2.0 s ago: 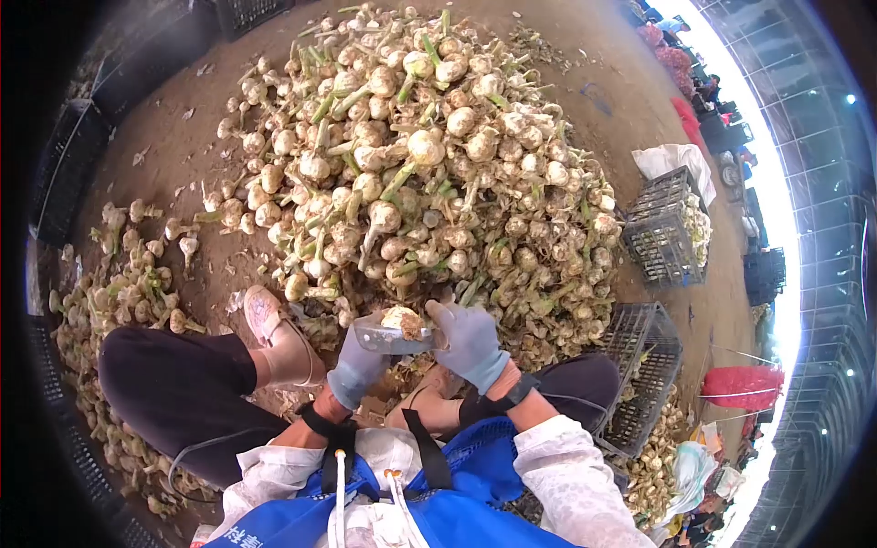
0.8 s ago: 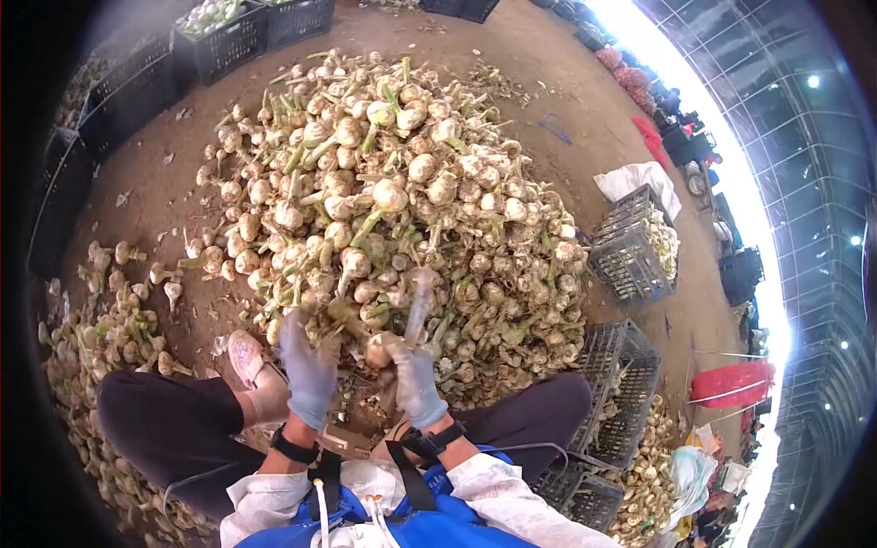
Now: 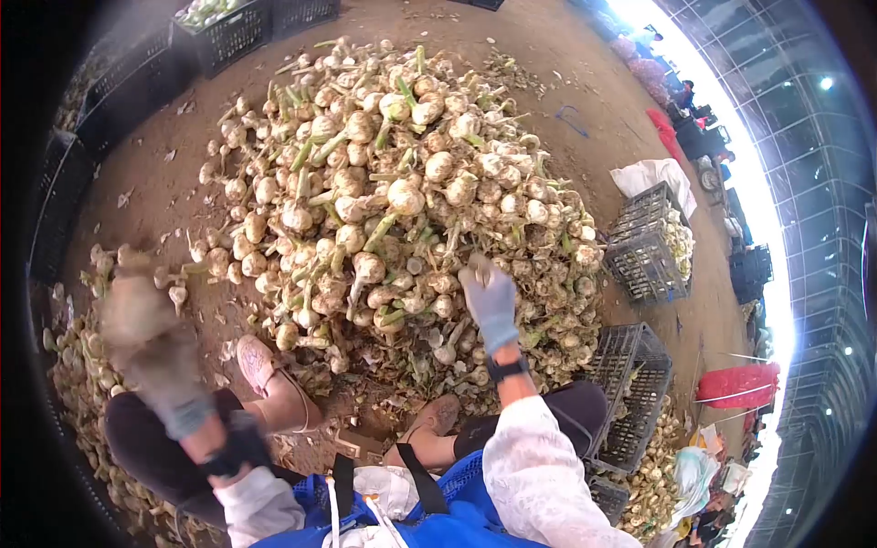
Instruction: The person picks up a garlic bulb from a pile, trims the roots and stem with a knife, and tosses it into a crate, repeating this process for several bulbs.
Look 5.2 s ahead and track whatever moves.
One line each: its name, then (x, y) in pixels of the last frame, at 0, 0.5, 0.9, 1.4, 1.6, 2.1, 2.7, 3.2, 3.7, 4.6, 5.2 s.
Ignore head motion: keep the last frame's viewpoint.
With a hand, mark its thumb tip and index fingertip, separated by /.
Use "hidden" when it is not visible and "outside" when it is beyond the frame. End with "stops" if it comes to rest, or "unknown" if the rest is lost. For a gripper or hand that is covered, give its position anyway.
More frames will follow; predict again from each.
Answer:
steel knife: (442, 213) (445, 159) (440, 212) (432, 321) (378, 379) (370, 392) (472, 299) (401, 347) hidden hidden (377, 434)
garlic bulb with stem: hidden hidden (450, 206) (400, 370) (395, 357) (395, 373) (395, 411) (380, 374) (269, 327) hidden hidden
garlic bulb with stem: hidden hidden hidden hidden hidden hidden hidden hidden hidden (392, 358) (358, 378)
left hand: (133, 334)/(142, 298) (283, 313)/(307, 312) (337, 338)/(353, 335) (411, 377)/(401, 338) (399, 377)/(392, 338) (407, 398)/(400, 361) (395, 397)/(398, 386) (380, 363)/(381, 356) (253, 322)/(262, 294) (388, 361)/(400, 361) (379, 406)/(374, 370)
right hand: (464, 272)/(471, 267) (449, 198)/(474, 174) (442, 216)/(461, 188) (420, 376)/(420, 356) (426, 396)/(432, 371) (426, 405)/(432, 387) (475, 342)/(483, 337) (397, 384)/(399, 375) (451, 346)/(459, 344) (394, 395)/(382, 381) (403, 439)/(394, 423)

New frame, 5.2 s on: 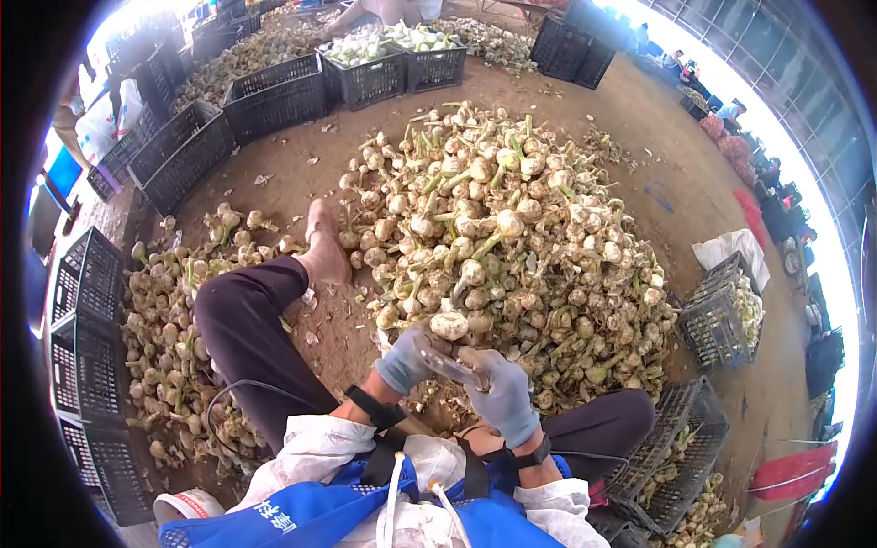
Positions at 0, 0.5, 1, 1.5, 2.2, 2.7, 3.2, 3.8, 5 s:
steel knife: (449, 364) (456, 361) (477, 344) (432, 338) (461, 297) (460, 327) (487, 272) (489, 299) (423, 336)
garlic bulb with stem: (448, 326) (438, 331) (443, 343) (451, 337) (449, 337) (439, 338) (320, 263) hidden hidden
left hand: (457, 351)/(462, 326) (443, 363)/(456, 347) (448, 367)/(457, 341) (447, 353)/(453, 338) (437, 341)/(438, 333) (451, 331)/(451, 328) (328, 251)/(330, 245) (454, 337)/(464, 306) (454, 347)/(447, 311)
right hand: (468, 378)/(467, 354) (468, 378)/(469, 355) (483, 373)/(490, 357) (474, 358)/(479, 349) (451, 325)/(453, 328) (477, 342)/(484, 331) (485, 292)/(498, 284) (470, 333)/(473, 308) (469, 357)/(472, 322)

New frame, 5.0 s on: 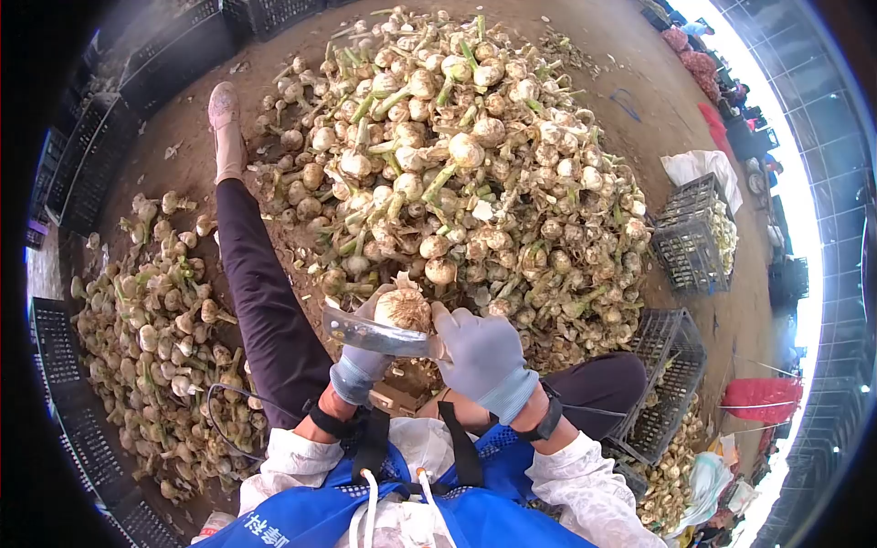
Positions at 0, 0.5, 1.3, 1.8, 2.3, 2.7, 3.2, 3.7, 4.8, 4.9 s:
steel knife: (380, 336) (390, 344) (440, 263) (441, 196) (442, 134) (405, 317) (394, 336) hidden (441, 203) (404, 174)
garlic bulb with stem: (403, 311) (409, 320) (405, 320) (325, 245) hidden hidden hidden hidden hidden hidden
large garlic bulb with green stem: (466, 151) (466, 151) (466, 151) (466, 151) (464, 163) (413, 300) (414, 318) (401, 315) (126, 299) hidden
left hand: (421, 338)/(403, 289) (421, 336)/(415, 308) (406, 295)/(407, 287) (326, 248)/(320, 231) (296, 259)/(298, 236) (416, 318)/(419, 296) (414, 335)/(424, 314) (416, 325)/(406, 300) (102, 297)/(107, 277) (93, 327)/(92, 319)
right hand: (442, 350)/(438, 308) (449, 344)/(441, 314) (416, 302)/(409, 299) (494, 298)/(501, 289) (451, 173)/(475, 151) (450, 336)/(449, 303) (450, 344)/(448, 318) (476, 280)/(482, 267) (439, 235)/(447, 223) (404, 204)/(416, 195)

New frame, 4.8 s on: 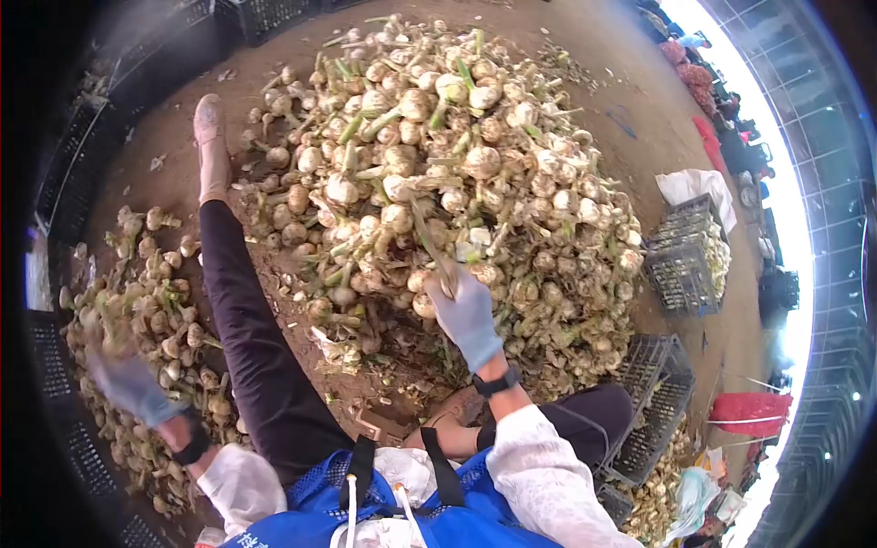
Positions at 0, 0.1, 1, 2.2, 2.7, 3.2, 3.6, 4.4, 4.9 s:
steel knife: (432, 244) (392, 211) (376, 362) (409, 324) (417, 335) (431, 201) (524, 235) (372, 376) (476, 326)
garlic bulb with stem: hidden hidden (394, 344) (410, 375) (396, 348) hidden hidden hidden hidden
garlic bulb with stem: hidden hidden hidden hidden hidden hidden (467, 288) (391, 356) (375, 389)
left hand: (88, 343)/(92, 318) (83, 368)/(81, 356) (394, 367)/(401, 339) (400, 375)/(403, 351) (406, 352)/(402, 340) (108, 335)/(94, 327) (353, 321)/(368, 320) (403, 376)/(407, 355) (382, 384)/(389, 364)
right hand: (429, 279)/(437, 265) (392, 244)/(405, 233) (429, 381)/(433, 357) (408, 377)/(413, 355) (442, 356)/(445, 335) (418, 243)/(424, 220) (471, 274)/(463, 264) (429, 385)/(429, 360) (495, 346)/(500, 341)

